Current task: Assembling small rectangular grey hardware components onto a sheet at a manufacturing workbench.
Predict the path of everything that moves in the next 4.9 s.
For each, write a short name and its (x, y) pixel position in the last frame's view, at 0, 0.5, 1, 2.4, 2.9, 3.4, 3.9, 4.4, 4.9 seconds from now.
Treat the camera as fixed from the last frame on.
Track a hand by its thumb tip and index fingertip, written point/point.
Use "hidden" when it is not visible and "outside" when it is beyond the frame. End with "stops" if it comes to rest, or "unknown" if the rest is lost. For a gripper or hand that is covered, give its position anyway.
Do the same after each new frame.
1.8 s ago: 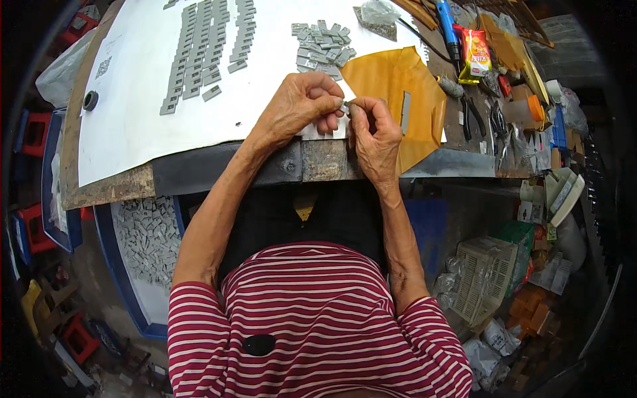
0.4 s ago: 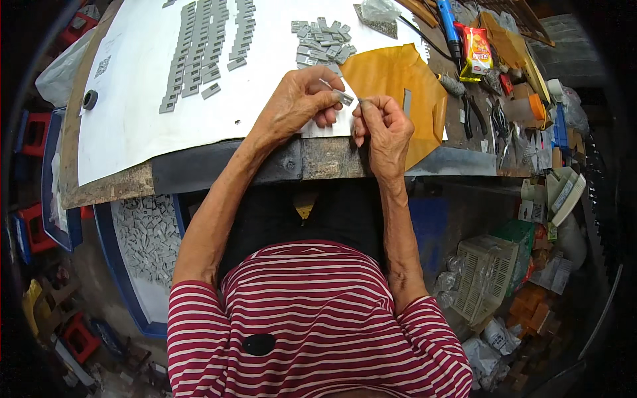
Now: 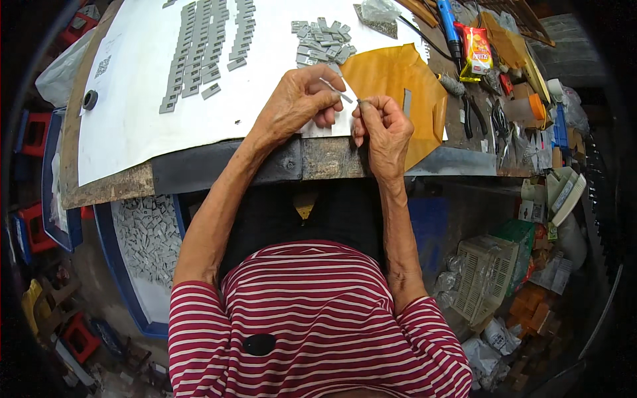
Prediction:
thin metal tool: (358, 101) (357, 103) (353, 103) (350, 106) (348, 105) stops
left hand: (338, 93)/(344, 92) (338, 96)/(342, 93) (340, 96)/(343, 89) (339, 100)/(342, 96) (339, 101)/(341, 96) (338, 101)/(341, 96) (340, 101)/(341, 97) (338, 102)/(342, 97) (333, 107)/(340, 102)
right hand: (365, 103)/(363, 108) (361, 106)/(361, 110) (357, 105)/(356, 109) (354, 107)/(353, 112) (351, 109)/(351, 113) stops

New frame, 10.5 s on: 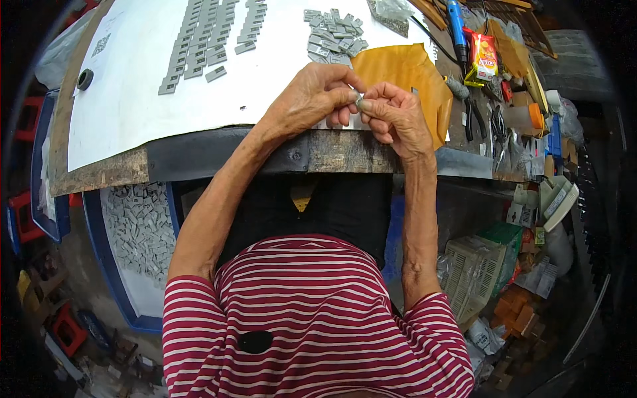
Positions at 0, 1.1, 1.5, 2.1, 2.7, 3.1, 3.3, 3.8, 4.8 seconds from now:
left hand: (354, 92)/(361, 95) (350, 90)/(355, 83) (350, 89)/(355, 82) (349, 88)/(355, 82) (348, 91)/(356, 89) stops

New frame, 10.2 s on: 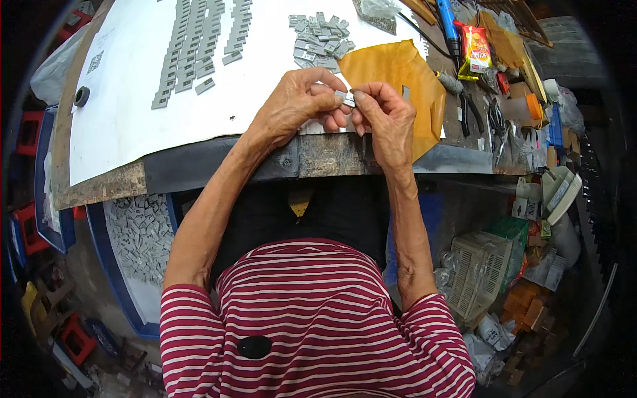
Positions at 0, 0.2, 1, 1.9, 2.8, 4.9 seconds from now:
small grey rectangular plate: (345, 99) (346, 100) (344, 102) (348, 93) (346, 92) (231, 69)
left hand: (338, 97)/(344, 93) (339, 98)/(345, 94) (341, 102)/(345, 96) (341, 98)/(343, 91) (339, 97)/(341, 86) (228, 73)/(225, 68)
right hand: (358, 94)/(353, 93) (360, 95)/(354, 95) (353, 97)/(350, 100) (364, 92)/(355, 91) (361, 90)/(354, 90) (378, 128)/(372, 124)

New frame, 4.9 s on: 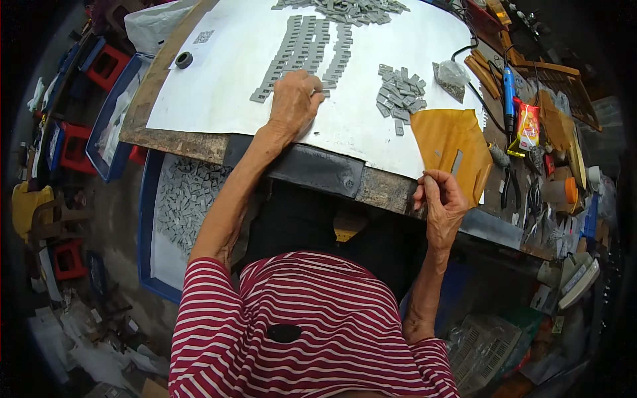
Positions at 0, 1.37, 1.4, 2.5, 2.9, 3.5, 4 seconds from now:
thin metal tool: (423, 174) hidden hidden (437, 154) (429, 155) (429, 153) (432, 149)
left hand: (321, 96)/(319, 91) (319, 140)/(321, 133) (318, 139)/(321, 133) (303, 150)/(314, 136) (303, 147)/(314, 135) (310, 145)/(317, 136) (385, 132)/(398, 125)
right hand: (428, 178)/(425, 174) (408, 180)/(410, 177) (407, 179)/(410, 176) (442, 164)/(444, 158) (432, 162)/(436, 159) (432, 159)/(435, 156) (437, 152)/(438, 155)

